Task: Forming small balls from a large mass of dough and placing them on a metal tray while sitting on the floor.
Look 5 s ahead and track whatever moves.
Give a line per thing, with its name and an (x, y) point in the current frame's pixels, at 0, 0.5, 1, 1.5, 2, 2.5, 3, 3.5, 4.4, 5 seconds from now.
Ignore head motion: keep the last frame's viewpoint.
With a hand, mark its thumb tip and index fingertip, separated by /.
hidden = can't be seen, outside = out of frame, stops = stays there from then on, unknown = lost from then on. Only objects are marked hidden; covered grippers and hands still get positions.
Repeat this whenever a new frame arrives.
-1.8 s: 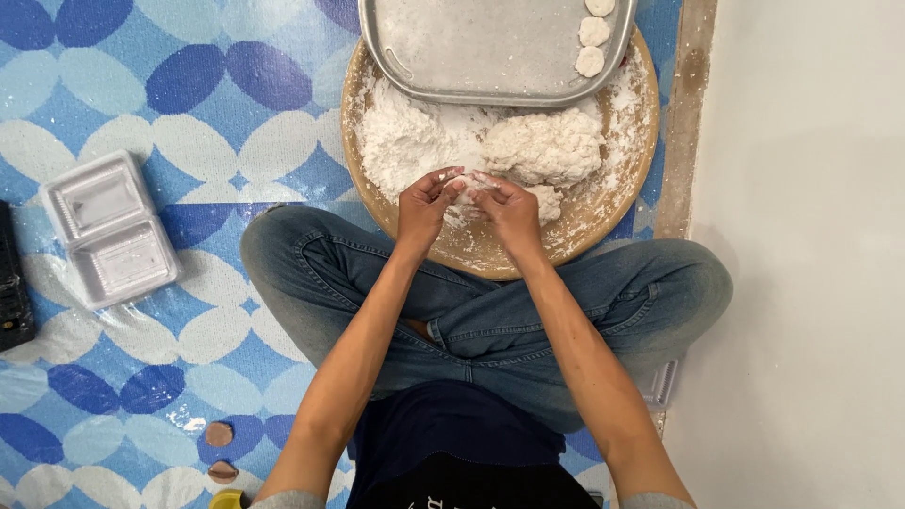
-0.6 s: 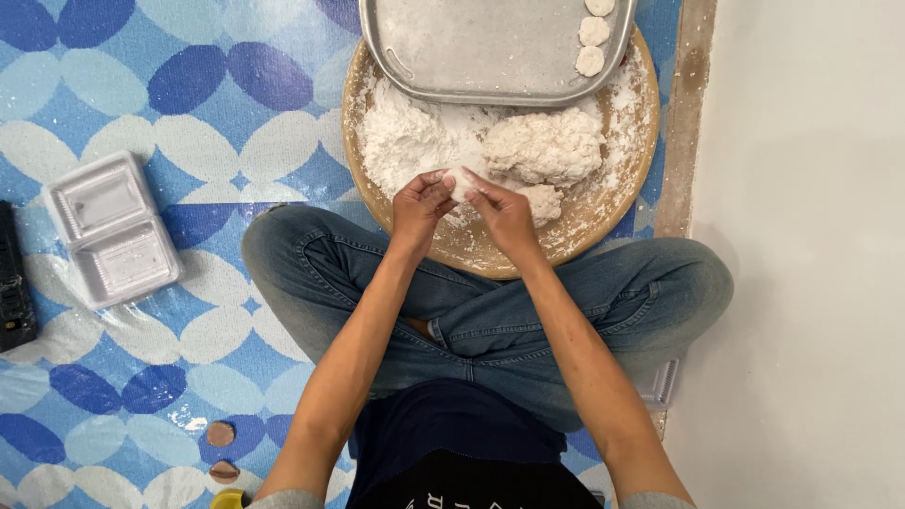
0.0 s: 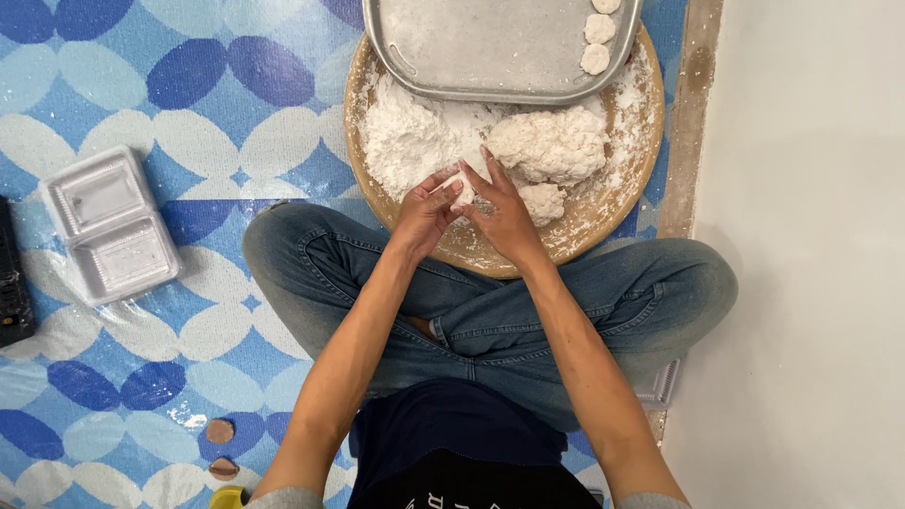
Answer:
left hand: (457, 186)/(455, 171) (456, 184)/(460, 173) (470, 196)/(465, 188) (469, 197)/(457, 172) (455, 185)/(450, 172) (446, 177)/(453, 174) (459, 176)/(462, 160) (470, 198)/(461, 175) (462, 189)/(456, 179) (476, 193)/(474, 181)
right hand: (453, 207)/(458, 162) (468, 193)/(473, 182) (476, 189)/(478, 178) (481, 186)/(488, 174) (455, 213)/(465, 167) (462, 204)/(462, 165) (471, 190)/(481, 151) (485, 189)/(490, 179) (474, 195)/(486, 173) (509, 167)/(507, 148)

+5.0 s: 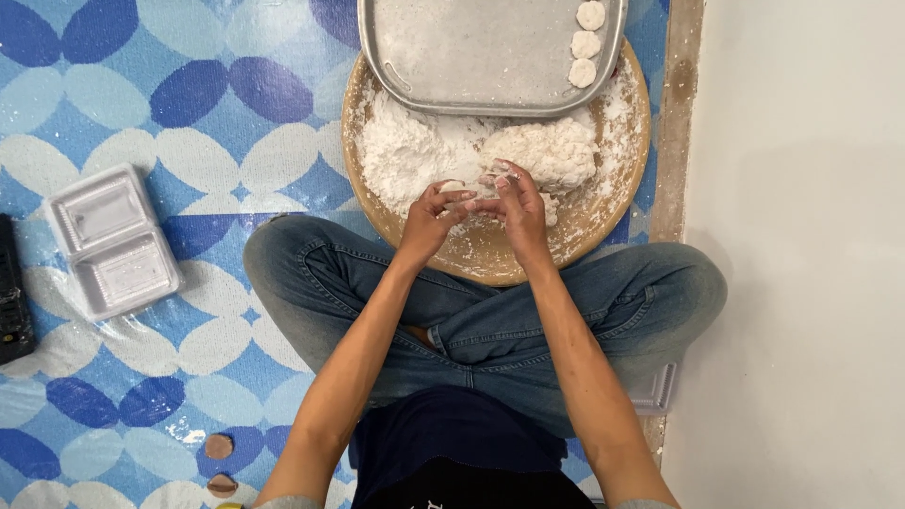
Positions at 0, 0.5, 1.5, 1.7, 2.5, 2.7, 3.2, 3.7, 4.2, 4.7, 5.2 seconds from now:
small white dough disc: (454, 194) (451, 196) (472, 204) (475, 204) (517, 176) stops
left hand: (474, 207)/(471, 195) (467, 207)/(464, 202) (454, 192)/(454, 189) (465, 204)/(463, 196) (486, 209)/(478, 196) (485, 207)/(481, 199) (482, 209)/(474, 202) (485, 217)/(475, 200) (487, 214)/(478, 197) (486, 215)/(484, 201) (493, 214)/(493, 211)
right hand: (505, 181)/(503, 164) (508, 178)/(506, 159) (481, 203)/(489, 188) (482, 204)/(488, 189) (525, 177)/(530, 164) (524, 178)/(528, 165) (521, 179)/(525, 164) (522, 180)/(528, 164) stops

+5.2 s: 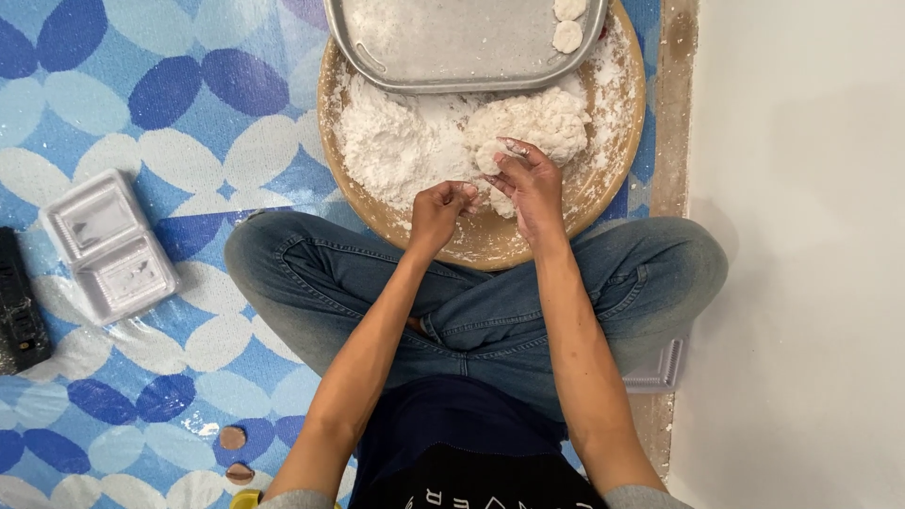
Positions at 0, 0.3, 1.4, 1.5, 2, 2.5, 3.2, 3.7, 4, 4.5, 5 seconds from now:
small white dough disc: (491, 157) (490, 157) (491, 156) (492, 154) (486, 172) (487, 175) (478, 178) (469, 182) (453, 181) (461, 177) (476, 162)
left hand: (474, 193)/(474, 190) (458, 183)/(473, 197) (477, 206)/(475, 182) (475, 214)/(473, 178) (479, 210)/(466, 176) (468, 203)/(451, 165) (467, 195)/(457, 168) (462, 187)/(456, 175) (450, 172)/(448, 161) (452, 170)/(456, 158) (467, 168)/(460, 148)
right hand: (500, 159)/(506, 143) (500, 159)/(506, 144) (500, 160)/(507, 143) (501, 160)/(507, 143) (489, 178)/(495, 159) (489, 180)/(493, 162) (481, 192)/(490, 159) (469, 175)/(474, 152) (459, 174)/(453, 157) (457, 183)/(453, 149) (480, 164)/(482, 140)

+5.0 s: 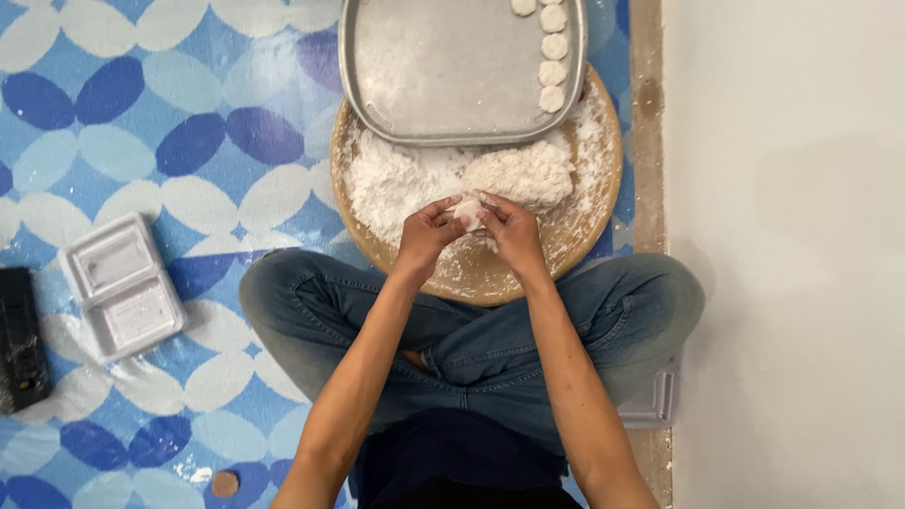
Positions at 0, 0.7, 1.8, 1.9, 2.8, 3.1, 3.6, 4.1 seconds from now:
small white dough disc: (470, 213) (519, 73) (513, 23) stops
small rough dough lump: (511, 236) (511, 236) (511, 236) (511, 236) (456, 281) (452, 278) (454, 269) (465, 260)
left hand: (467, 217)/(460, 200) (533, 61)/(517, 42) (526, 47)/(515, 12) (517, 103)/(512, 86) (474, 273)/(473, 236) (474, 276)/(470, 227) (480, 265)/(476, 230) (478, 253)/(476, 242)
right hand: (479, 214)/(480, 193) (551, 71)/(551, 42) (564, 53)/(569, 38) (564, 102)/(569, 94) (503, 256)/(486, 234) (500, 257)/(490, 228) (495, 257)/(491, 234) (508, 235)/(517, 217)

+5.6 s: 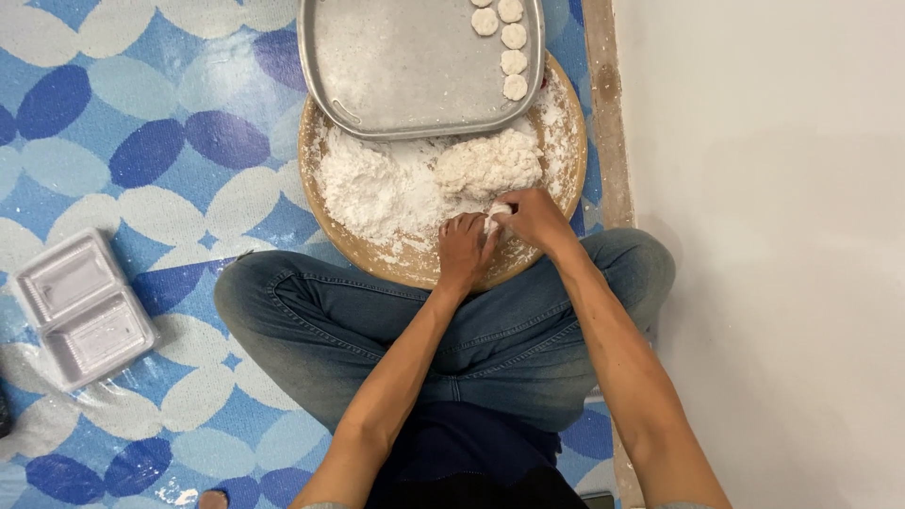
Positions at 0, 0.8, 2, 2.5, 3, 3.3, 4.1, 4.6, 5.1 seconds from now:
small rough dough lump: (495, 219) (495, 221) (522, 194) stops
small white dough piece: hidden hidden (504, 194) (499, 200) (497, 201) (498, 200) (493, 201) (484, 199) (475, 196)
left hand: (496, 232)/(487, 218) (509, 237)/(480, 200) (513, 214)/(495, 187) (515, 226)/(495, 186) (505, 228)/(480, 183) (511, 230)/(483, 180) (510, 212)/(489, 187) (518, 213)/(525, 190) (466, 197)/(466, 183)
right hand: (498, 219)/(495, 207) (499, 243)/(505, 197) (506, 201)/(513, 175) (503, 222)/(507, 175) (503, 218)/(498, 175) (505, 214)/(500, 172) (524, 175)/(545, 139) (498, 216)/(503, 148) (493, 208)/(490, 162)

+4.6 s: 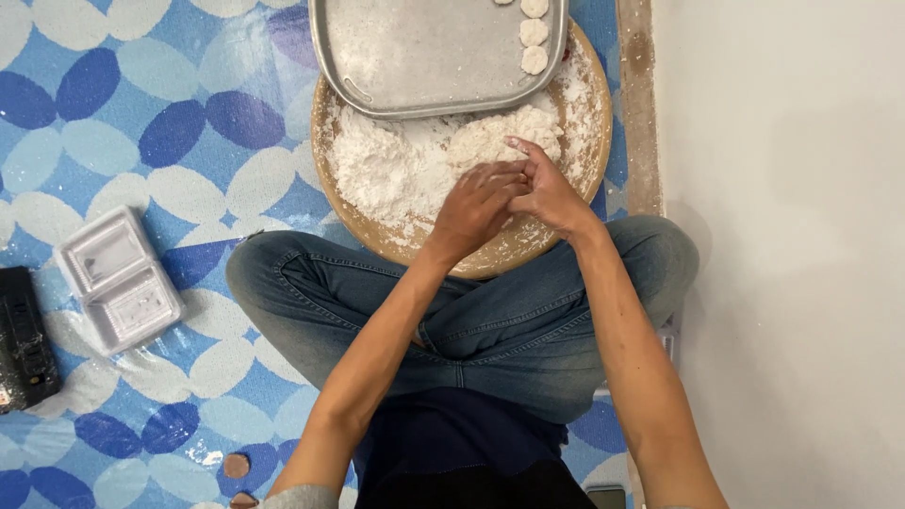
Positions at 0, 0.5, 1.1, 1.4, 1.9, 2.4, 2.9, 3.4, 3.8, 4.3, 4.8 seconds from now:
small white dough piece: (486, 190) (477, 187) (461, 214) (463, 207) (445, 208) (447, 199) (480, 193) (484, 187) (446, 216) hidden hidden
left hand: (519, 206)/(526, 183) (467, 188)/(469, 172) (447, 176)/(467, 178) (454, 194)/(462, 187) (399, 181)/(441, 185) (424, 186)/(430, 175) (467, 212)/(469, 197) (426, 199)/(408, 163) (430, 219)/(426, 182) (428, 202)/(445, 194) (403, 202)/(413, 197)
right hand: (498, 209)/(506, 137) (493, 200)/(491, 152) (467, 224)/(461, 186) (476, 217)/(469, 187) (470, 217)/(464, 185) (461, 204)/(451, 187) (478, 200)/(482, 179) (480, 195)/(485, 171) (442, 226)/(433, 206) (432, 225)/(455, 164) (462, 204)/(455, 180)

